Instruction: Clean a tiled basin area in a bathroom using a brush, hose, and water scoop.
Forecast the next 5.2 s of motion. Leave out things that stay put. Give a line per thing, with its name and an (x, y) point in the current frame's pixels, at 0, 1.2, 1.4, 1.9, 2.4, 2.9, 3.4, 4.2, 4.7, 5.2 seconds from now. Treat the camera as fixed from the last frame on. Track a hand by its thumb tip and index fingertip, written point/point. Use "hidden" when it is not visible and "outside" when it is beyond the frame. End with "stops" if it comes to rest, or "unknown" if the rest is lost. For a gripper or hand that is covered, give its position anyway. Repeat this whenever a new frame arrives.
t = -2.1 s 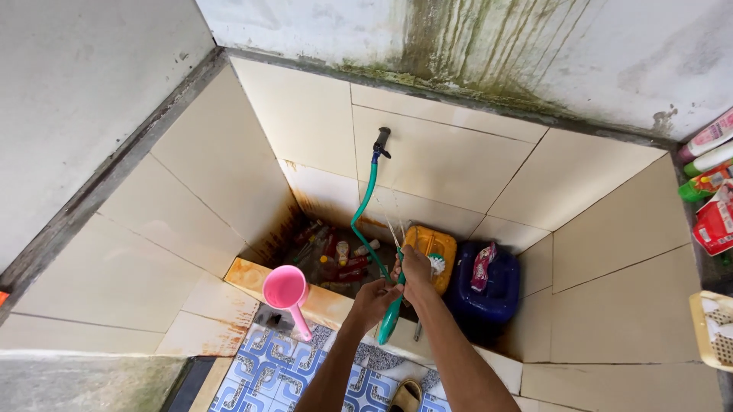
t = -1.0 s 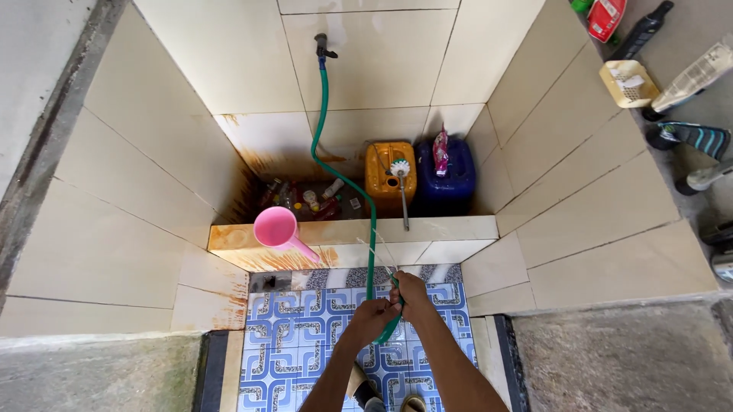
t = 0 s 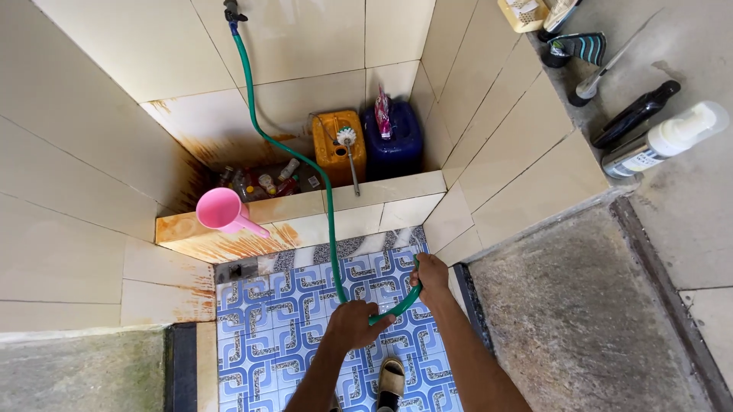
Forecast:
green hose: (330, 204) (337, 217) (341, 220) (342, 218) (344, 217) (342, 220) (339, 229) (323, 234) (307, 223) (288, 222)
left hand: (393, 315)/(376, 325) (427, 355)/(390, 360) (434, 353)/(398, 360) (437, 337)/(404, 353) (443, 338)/(409, 352) (437, 348)/(403, 365) (411, 361)/(392, 373) (345, 344)/(346, 348) (292, 340)/(295, 347) (235, 338)/(245, 349)
right hand: (418, 256)/(417, 261) (475, 294)/(471, 303) (475, 288)/(472, 295) (474, 265)/(470, 271) (476, 261)/(472, 269) (461, 275)/(458, 283) (425, 280)/(427, 291) (341, 278)/(344, 293) (288, 283)/(285, 290) (227, 289)/(225, 297)

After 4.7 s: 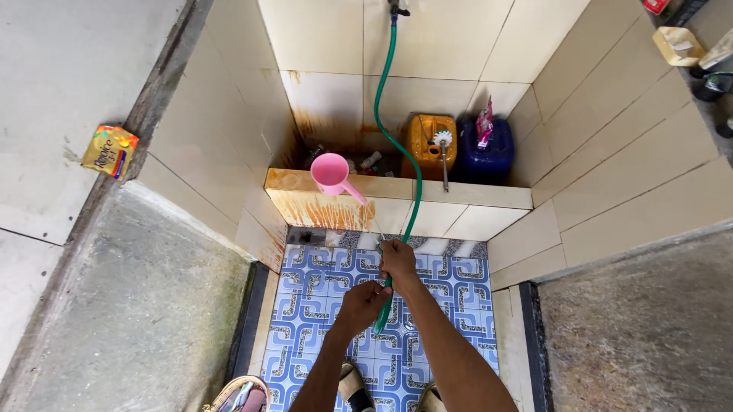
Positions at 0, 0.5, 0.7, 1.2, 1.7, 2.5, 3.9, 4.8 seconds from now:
green hose: (418, 195) (405, 189) (401, 186) (399, 180) (402, 189) (424, 205) (458, 198) (475, 192)
left hand: (386, 289)/(384, 298) (340, 272)/(343, 286) (328, 263)/(331, 278) (308, 259)/(315, 271) (339, 271)/(339, 281) (423, 292)/(415, 303) (538, 293)/(528, 301) (588, 280)/(575, 288)
right hand: (383, 244)/(378, 250) (332, 234)/(328, 241) (318, 227)/(315, 233) (296, 227)/(294, 234) (330, 232)/(335, 243) (422, 251)/(425, 262) (537, 255)/(528, 261) (597, 247)/(587, 250)

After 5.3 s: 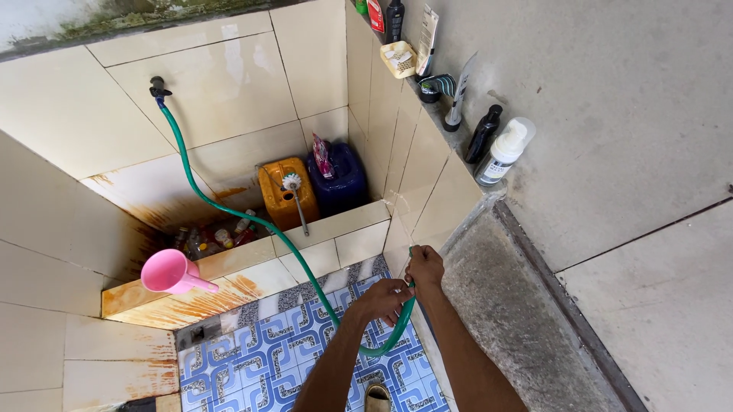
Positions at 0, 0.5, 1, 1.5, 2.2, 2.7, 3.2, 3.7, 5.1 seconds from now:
green hose: (292, 248) (289, 251) (283, 257) (274, 264) (264, 270) (249, 273) (238, 275) (227, 275) (219, 273)
left hand: (412, 290)/(410, 299) (392, 298)/(390, 305) (342, 302)/(338, 297) (306, 316)/(307, 305) (249, 354)/(251, 334) (206, 379)/(208, 359) (181, 383)/(184, 365) (142, 395)/(147, 373) outside
right hand: (414, 250)/(408, 257) (389, 259)/(384, 266) (354, 279)/(350, 288) (316, 299)/(314, 307) (266, 323)/(262, 330) (217, 345)/(217, 354) (189, 350)/(192, 362) (159, 355)/(162, 369) (111, 387)/(115, 397)

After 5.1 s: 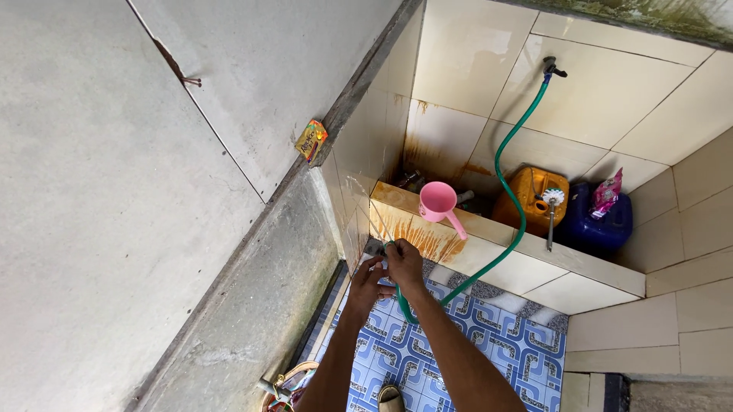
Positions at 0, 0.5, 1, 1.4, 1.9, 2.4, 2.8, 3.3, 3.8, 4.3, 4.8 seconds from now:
green hose: (519, 235) (516, 251) (526, 260) (535, 263) (546, 269) (560, 278) (562, 271) (570, 266) (575, 259) (560, 245) (540, 233)
left hand: (379, 263)/(383, 259) (415, 280)/(418, 276) (465, 296)/(466, 293) (514, 310)/(512, 304) (557, 331)/(551, 323) (608, 355)/(601, 346) (631, 356)/(619, 348) (623, 336)/(613, 331) (598, 313)/(588, 307) (545, 278)/(539, 278) (492, 243)/(491, 247)
right hand: (391, 246)/(387, 254) (433, 267)/(424, 274) (483, 287)/(476, 293) (523, 305)/(513, 311) (565, 329)/(555, 333) (615, 357)/(606, 358) (632, 356)/(620, 357) (618, 332)/(607, 335) (589, 309)/(584, 315) (545, 275)/(539, 280) (491, 244)/(486, 249)

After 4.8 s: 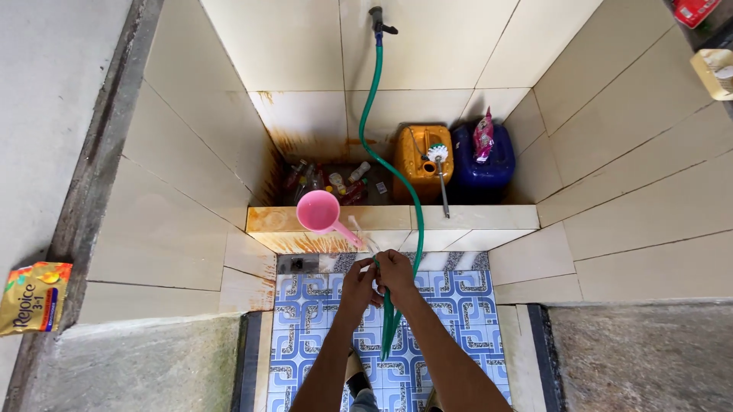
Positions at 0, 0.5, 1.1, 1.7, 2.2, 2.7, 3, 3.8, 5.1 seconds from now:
green hose: (420, 229) (408, 214) (407, 215) (408, 214) (408, 215) (409, 217) (411, 217) (408, 215) (406, 184)
left hand: (374, 265)/(377, 264) (338, 259)/(343, 260) (336, 256)/(341, 258) (333, 257)/(340, 258) (335, 259)/(341, 261) (335, 259)/(341, 260) (335, 259)/(341, 260) (338, 254)/(344, 255) (329, 221)/(337, 238)
right hand: (378, 256)/(374, 265) (348, 252)/(345, 262) (345, 252)/(343, 260) (344, 253)/(342, 261) (344, 253)/(343, 260) (344, 255)/(343, 262) (344, 256)/(343, 262) (345, 251)/(342, 259) (335, 210)/(330, 222)

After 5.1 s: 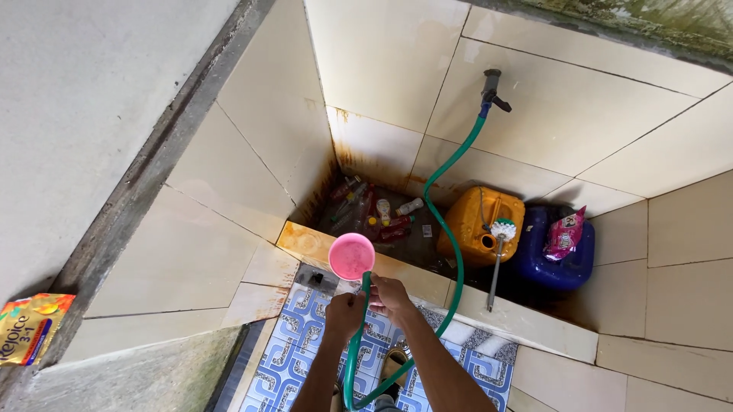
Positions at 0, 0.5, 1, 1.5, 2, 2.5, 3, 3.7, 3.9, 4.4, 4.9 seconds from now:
green hose: (459, 280) (469, 274) (457, 299) (436, 223) (435, 202) (432, 201) (402, 210) (410, 253) (425, 264) (452, 277) (458, 260)
black tap handle: (499, 103) (499, 103) (499, 103) (499, 103) (485, 103) (479, 100) (488, 102) stops
left hand: (363, 291)/(364, 313) (432, 257)/(417, 266) (450, 183)/(442, 187) (469, 149)/(474, 127) (451, 159)/(484, 120) (467, 148)/(483, 118) (457, 167)/(445, 191) (494, 159)/(483, 177) (492, 155)/(483, 177) (458, 148)/(452, 170) (474, 190)/(468, 199)
right hand: (373, 274)/(363, 286) (418, 230)/(410, 238) (457, 191)/(451, 198) (483, 156)/(474, 159) (482, 138)/(472, 144) (492, 145)/(481, 149) (490, 157)/(480, 157) (485, 192)/(471, 194) (461, 210)/(449, 217) (456, 179)/(445, 189) (465, 135)/(456, 147)

